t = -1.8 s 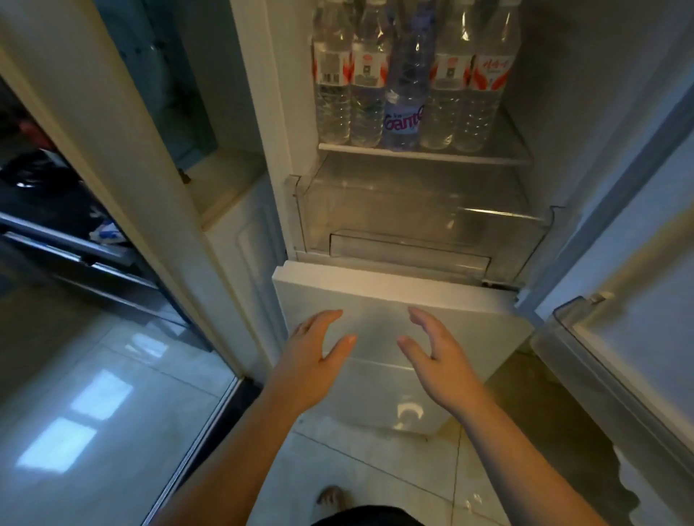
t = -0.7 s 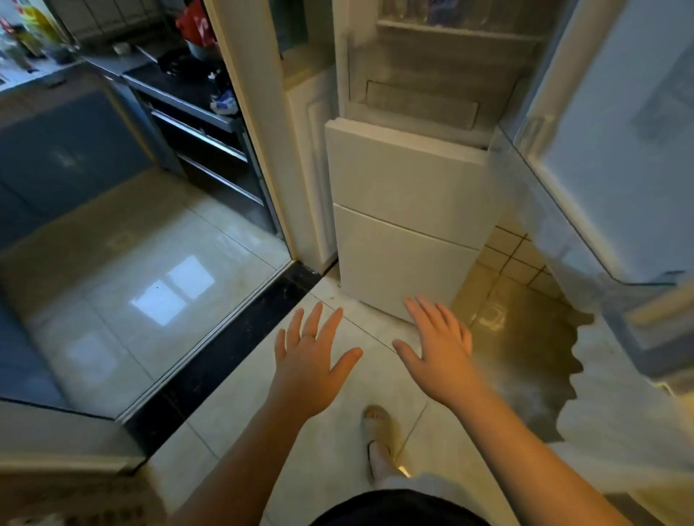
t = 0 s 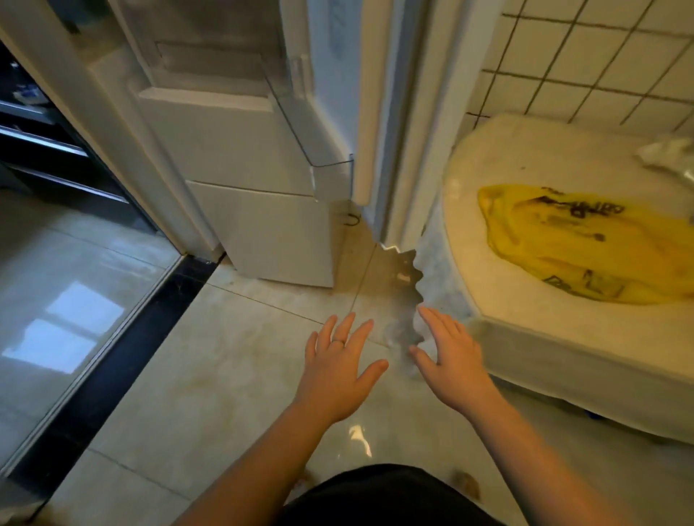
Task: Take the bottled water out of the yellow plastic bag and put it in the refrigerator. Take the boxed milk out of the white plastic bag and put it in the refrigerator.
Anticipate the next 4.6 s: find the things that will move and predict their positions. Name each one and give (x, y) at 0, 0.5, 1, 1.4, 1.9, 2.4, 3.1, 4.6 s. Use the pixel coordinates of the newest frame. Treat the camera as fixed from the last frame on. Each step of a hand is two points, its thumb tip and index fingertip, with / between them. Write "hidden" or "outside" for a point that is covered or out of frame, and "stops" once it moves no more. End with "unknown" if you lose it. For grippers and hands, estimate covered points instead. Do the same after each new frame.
yellow plastic bag: (588, 243) (588, 243) (588, 243) (588, 243) (589, 217) (582, 157) (581, 145) (581, 145)
left hand: (384, 357)/(369, 315) (610, 366)/(577, 325) (579, 286)/(543, 290) (555, 252)/(550, 260) (552, 220)/(543, 223) (545, 157)/(540, 162) (568, 168)/(553, 174) outside
right hand: (409, 342)/(419, 305) (636, 360)/(639, 322) (659, 309)/(655, 302) (664, 291)/(650, 289) (653, 244)/(626, 252) (636, 174)/(624, 175) (629, 189)/(620, 194) outside

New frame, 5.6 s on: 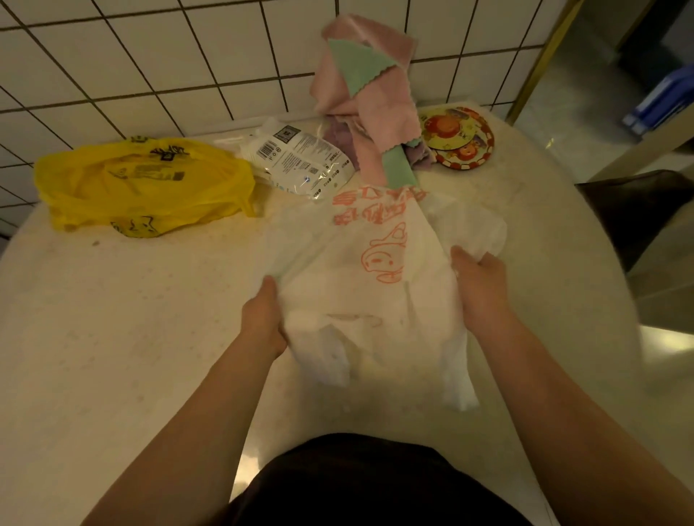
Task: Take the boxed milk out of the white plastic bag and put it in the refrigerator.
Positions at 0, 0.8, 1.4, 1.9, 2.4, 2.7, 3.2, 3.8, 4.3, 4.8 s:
white plastic bag with red print: (380, 282) (227, 312) (104, 373) (100, 378) (124, 366) (127, 378) (160, 327) (169, 332) (164, 326) (141, 351)
left hand: (274, 275)/(284, 289) outside/(35, 312) outside outside outside outside outside (35, 256)/(24, 234) (50, 340)/(61, 311) outside/(18, 410)
right hand: (454, 252)/(448, 252) (257, 247)/(255, 245) (90, 321)/(97, 309) (85, 326)/(131, 278) (84, 409)/(86, 352) (86, 370)/(95, 345) (153, 252)/(154, 245) (131, 234)/(149, 194) (98, 343)/(102, 314) (88, 392)/(100, 369)

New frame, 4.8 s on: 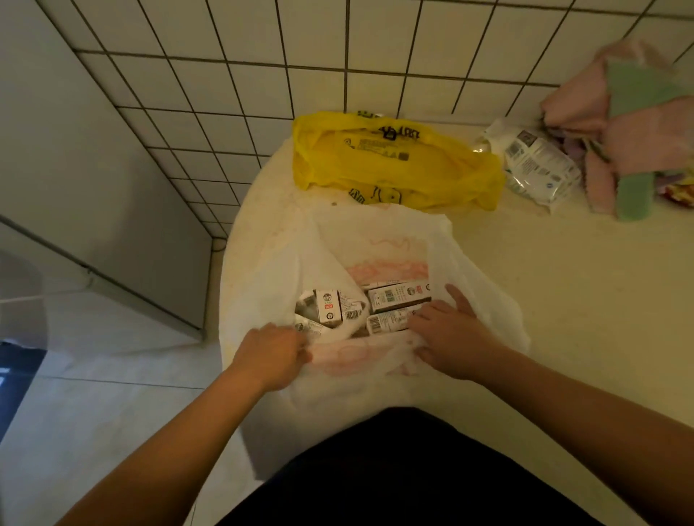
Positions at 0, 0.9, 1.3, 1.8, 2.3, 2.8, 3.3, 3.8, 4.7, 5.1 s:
white plastic bag with red print: (374, 314) (378, 322) (379, 319) (377, 311) (374, 318) (373, 326) (354, 317) (358, 318) (368, 314) (368, 314)
green and white milk carton: (311, 325) (311, 325) (311, 325) (311, 325) (311, 325) (311, 325) (311, 325) (311, 325) (311, 325) (295, 327)
left hand: (308, 348)/(308, 345) (315, 345)/(286, 304) (322, 361)/(322, 353) (370, 332)/(358, 336) (208, 317)/(209, 320) (298, 324)/(292, 298) (247, 287)/(263, 281) (281, 267)/(269, 281) (271, 304)/(275, 286) (271, 327)/(261, 303)
right hand: (412, 344)/(405, 324) (367, 356)/(371, 306) (341, 321)/(342, 288) (360, 310)/(354, 282) (350, 334)/(343, 305) (353, 302)/(359, 293) (325, 262)/(329, 239) (324, 260)/(320, 247) (313, 304)/(306, 285) (297, 340)/(287, 302)

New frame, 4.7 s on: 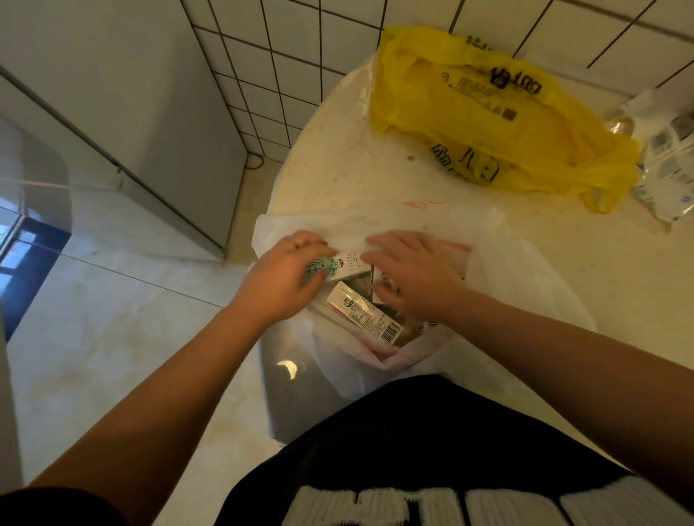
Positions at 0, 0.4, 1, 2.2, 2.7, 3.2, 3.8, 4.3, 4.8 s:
green and white milk carton: (336, 267) (327, 268) (310, 266) outside outside outside outside hidden hidden
green and white milk carton: (365, 313) (345, 302) (369, 303) outside outside outside outside hidden hidden
left hand: (324, 272)/(331, 250) (314, 292)/(308, 261) (311, 278)/(294, 257) outside outside outside outside unknown
right hand: (373, 285)/(366, 257) (344, 317)/(340, 271) (366, 309)/(380, 296) outside outside outside outside unknown

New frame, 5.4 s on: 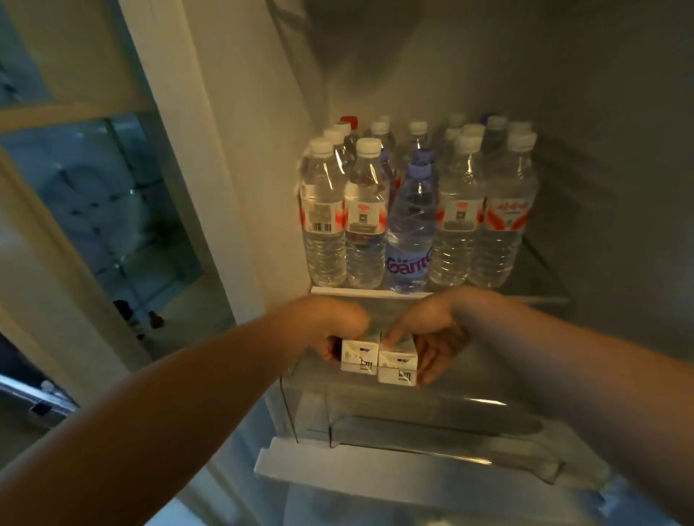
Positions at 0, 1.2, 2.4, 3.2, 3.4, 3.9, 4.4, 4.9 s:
green and white milk carton: (361, 349) (351, 331) (343, 336) (343, 336) (343, 336) (343, 336) hidden hidden
green and white milk carton: (398, 358) (371, 327) (368, 334) (368, 334) (368, 334) (368, 334) hidden hidden
left hand: (355, 335)/(360, 349) (345, 332)/(344, 323) (386, 371)/(358, 324) unknown
right hand: (386, 346)/(395, 365) (375, 351)/(382, 348) (400, 357)/(405, 292) outside unknown

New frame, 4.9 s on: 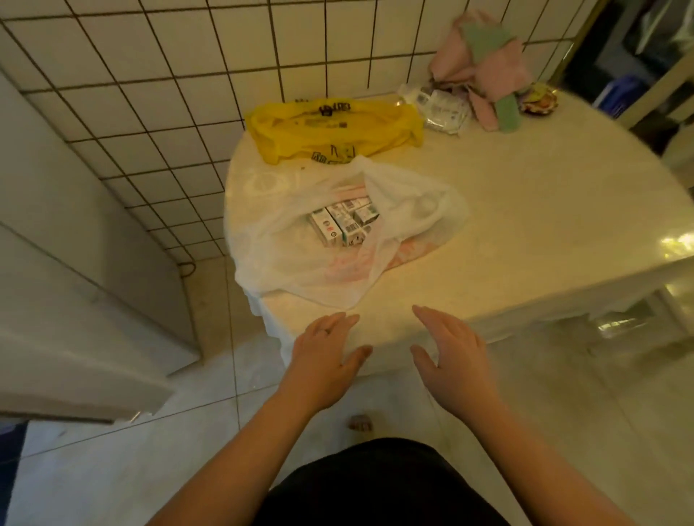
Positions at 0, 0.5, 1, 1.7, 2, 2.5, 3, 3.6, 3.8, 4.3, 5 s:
white plastic bag with red print: (349, 231) (349, 231) (352, 231) (376, 238) (380, 237) (384, 246) stops
green and white milk carton: hidden (375, 224) (375, 224) (375, 224) (375, 224) (375, 224) (382, 237) (372, 258) (374, 260) (372, 263) outside
green and white milk carton: hidden hidden (377, 254) (377, 254) (377, 254) (377, 254) (383, 271) (392, 273) (396, 276) (398, 232) (323, 423)
left hand: (366, 343)/(356, 311) (371, 283)/(353, 256) (387, 261)/(371, 243) (437, 253)/(433, 235) (440, 238)/(433, 234) (381, 234)/(373, 216) (386, 243)/(371, 236) (371, 259)/(376, 267) (376, 262)/(378, 273) (403, 268)/(387, 269) outside
right hand: (414, 347)/(416, 305) (405, 256)/(398, 216) (413, 225)/(392, 218) (474, 208)/(460, 214) (470, 221)/(457, 216) (420, 236)/(406, 226) (425, 249)/(405, 233) (419, 259)/(407, 236) (420, 264)/(407, 243) (421, 233)/(421, 201) (305, 446)/(285, 517)

